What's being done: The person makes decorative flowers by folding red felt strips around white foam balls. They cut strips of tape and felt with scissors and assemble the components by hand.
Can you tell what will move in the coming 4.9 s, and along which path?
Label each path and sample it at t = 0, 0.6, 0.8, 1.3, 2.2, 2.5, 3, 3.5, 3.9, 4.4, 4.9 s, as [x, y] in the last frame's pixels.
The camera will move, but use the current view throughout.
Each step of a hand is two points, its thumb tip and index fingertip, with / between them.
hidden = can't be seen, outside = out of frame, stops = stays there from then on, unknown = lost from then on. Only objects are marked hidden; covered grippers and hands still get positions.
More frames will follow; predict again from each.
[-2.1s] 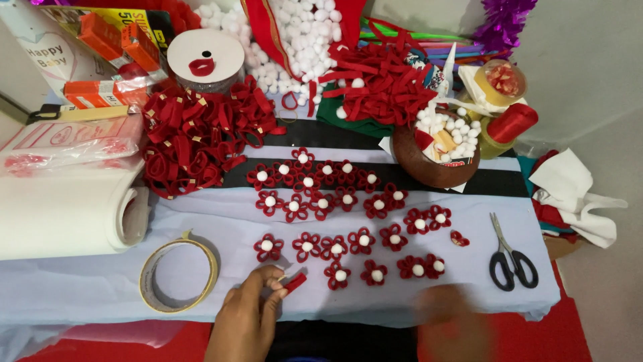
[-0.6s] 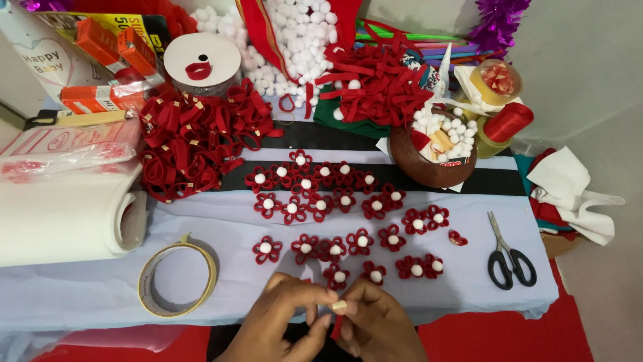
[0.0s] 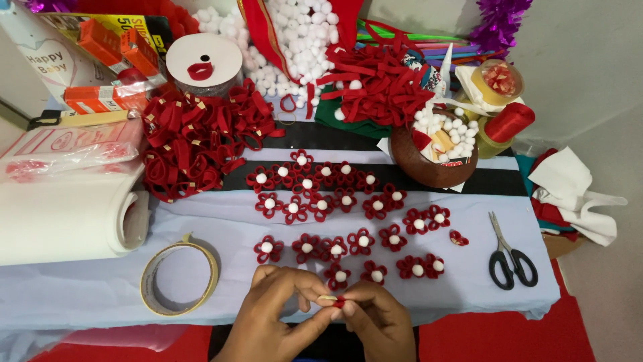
short red felt strip: [339, 303] [340, 303] [336, 300] [337, 304] [343, 267] [353, 209] [360, 177] [361, 179] [363, 181] [367, 184] [370, 200]
small piece of yellowish tape: [328, 298] [327, 291] [325, 291] [345, 302] [368, 260] [381, 211] [363, 173] hidden hidden hidden hidden
left hand: [341, 312]/[324, 296] [338, 311]/[325, 289] [334, 309]/[322, 289] [336, 314]/[328, 273] [337, 271]/[340, 260] [348, 213]/[351, 205] [354, 179]/[358, 179] [356, 182]/[359, 182] [360, 187]/[362, 181] [361, 190]/[362, 187] [356, 202]/[360, 204]
right hand: [347, 303]/[340, 301] [348, 304]/[342, 306] [343, 302]/[337, 302] [354, 301]/[352, 295] [376, 264]/[376, 257] [389, 211]/[388, 206] [366, 178]/[368, 177] [366, 178]/[370, 175] [370, 183]/[372, 175] [376, 185]/[375, 181] [377, 199]/[375, 197]

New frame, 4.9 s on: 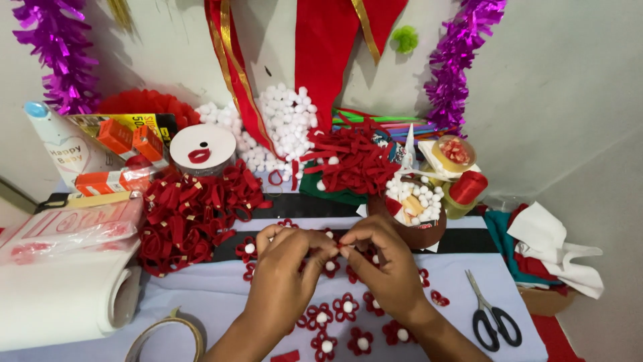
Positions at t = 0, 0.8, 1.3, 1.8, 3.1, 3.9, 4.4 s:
short red felt strip: [339, 246] [342, 258] [344, 265] [354, 272] [346, 300] [352, 310] [355, 316]
left hand: [328, 249]/[331, 250] [327, 288]/[326, 257] [340, 305]/[337, 257] [338, 303]/[337, 266] [341, 305]/[341, 298] [347, 316]/[344, 303] [350, 326]/[346, 306]
right hand: [344, 245]/[342, 243] [349, 260]/[351, 259] [351, 270]/[352, 264] [363, 278]/[362, 275] [345, 308]/[353, 287] [356, 313]/[364, 300] [378, 317]/[370, 315]

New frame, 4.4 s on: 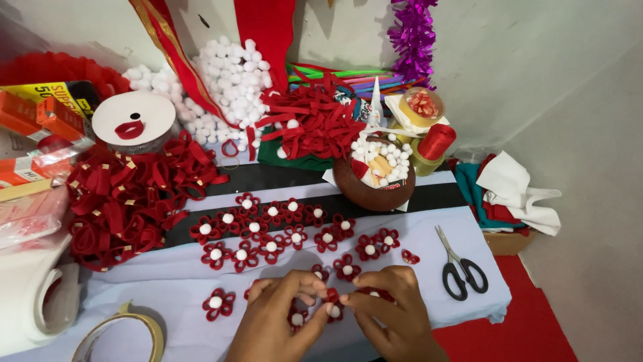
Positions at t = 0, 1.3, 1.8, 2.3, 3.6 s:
black-handled scissors: [457, 265] [457, 265] [457, 265] [460, 263] [481, 265]
short red felt strip: [333, 296] [410, 261] stops
left hand: [327, 309]/[322, 289] [278, 311]/[284, 311] [273, 316]/[279, 312] [171, 347]/[183, 322] [149, 342]/[136, 348]
right hand: [355, 299]/[347, 299] [412, 269]/[417, 268] [411, 270]/[414, 264] [459, 274]/[472, 261] [469, 275]/[477, 270]

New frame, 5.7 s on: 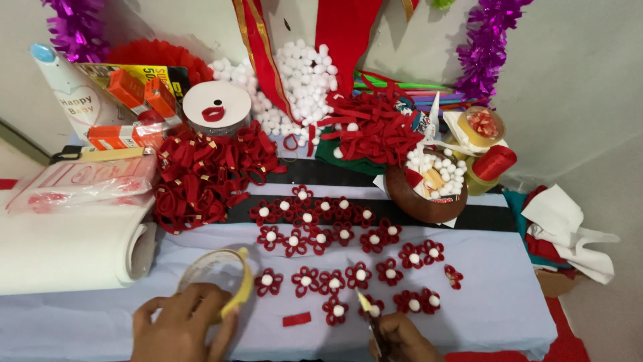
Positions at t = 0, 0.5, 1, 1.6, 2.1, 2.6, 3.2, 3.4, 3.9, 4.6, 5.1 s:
black-handled scissors: [374, 330] [346, 334] [347, 345] [352, 339] [359, 354] [402, 341] [504, 279] stops
roll of yellowish tape: [216, 285] [197, 281] stops
short red felt strip: [296, 320] [296, 320] [296, 320] [296, 320] [296, 320] [296, 320] [299, 321] [299, 320] [341, 320] [362, 328] [360, 330]
small piece of yellowish tape: [365, 304] [315, 330] [315, 339] [316, 330] [326, 343] [320, 316] [323, 313] [324, 312] [327, 310] [346, 300] [346, 295]
left hand: [230, 308]/[227, 296] [246, 318]/[245, 296] [305, 328]/[300, 320] [303, 323]/[307, 316] [321, 337]/[328, 332] [312, 318]/[314, 316] [292, 329]/[294, 313] [290, 321]/[294, 315] [334, 329]/[321, 308] [356, 328]/[344, 300] [351, 335]/[343, 297]
right hand: [376, 354]/[376, 340] outside/[360, 323] outside/[357, 334] outside/[370, 331] outside/[375, 341] outside/[397, 335] [496, 288]/[522, 291] [494, 289]/[520, 294] [434, 327]/[431, 307] [374, 346]/[369, 334] [365, 336]/[358, 341]

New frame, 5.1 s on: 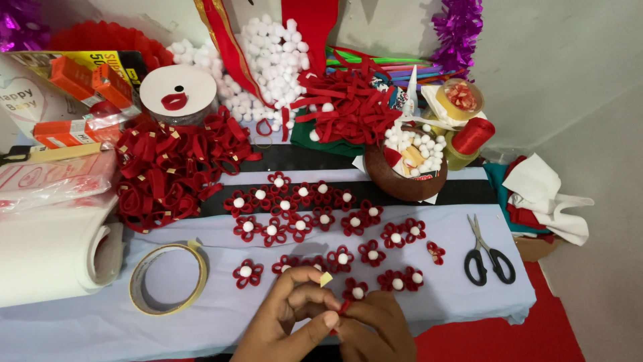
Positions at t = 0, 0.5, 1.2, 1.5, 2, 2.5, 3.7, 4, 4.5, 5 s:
short red felt strip: [342, 313] [340, 315] [343, 315] [341, 312] [336, 315] [338, 317] [335, 319] [338, 321] [346, 329] [347, 336]
small piece of yellowish tape: [325, 279] [321, 281] [328, 290] [329, 291] [365, 304] [359, 300] [348, 315] [350, 318] hidden hidden
left hand: [332, 318]/[323, 280] [332, 314]/[322, 283] [333, 316]/[324, 290] [335, 320]/[323, 292] [334, 322]/[323, 279] [337, 325]/[334, 308] [337, 324]/[334, 319] [340, 325]/[334, 319] [344, 330]/[339, 329] [347, 339]/[340, 325]
right hand: [344, 319]/[338, 325] [342, 319]/[344, 316] [348, 314]/[354, 310] [348, 312]/[354, 308] [363, 310]/[369, 297] [348, 322]/[368, 300] [342, 319]/[350, 308] [347, 317]/[359, 319] [349, 327]/[351, 320] [351, 337]/[352, 329]

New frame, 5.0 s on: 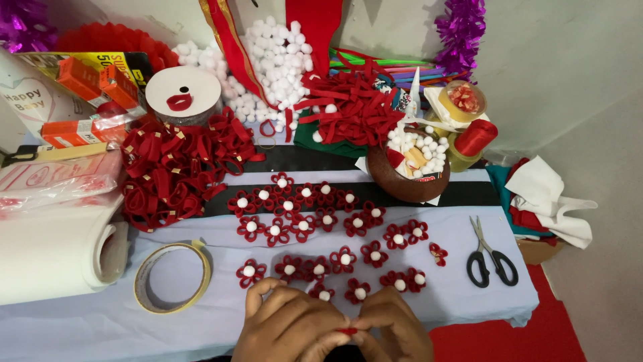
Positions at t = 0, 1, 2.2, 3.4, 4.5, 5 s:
short red felt strip: [348, 331] [360, 319] hidden [398, 311] [441, 273] [441, 272]
left hand: [347, 333]/[341, 320] [346, 354]/[354, 303] [389, 317]/[387, 315] [390, 308]/[391, 307] [422, 264]/[424, 266] [417, 267]/[423, 267]
right hand: [352, 332]/[352, 324] [362, 320]/[367, 314] [393, 320]/[391, 318] [398, 316]/[401, 309] [442, 287]/[441, 277] [441, 287]/[438, 277]

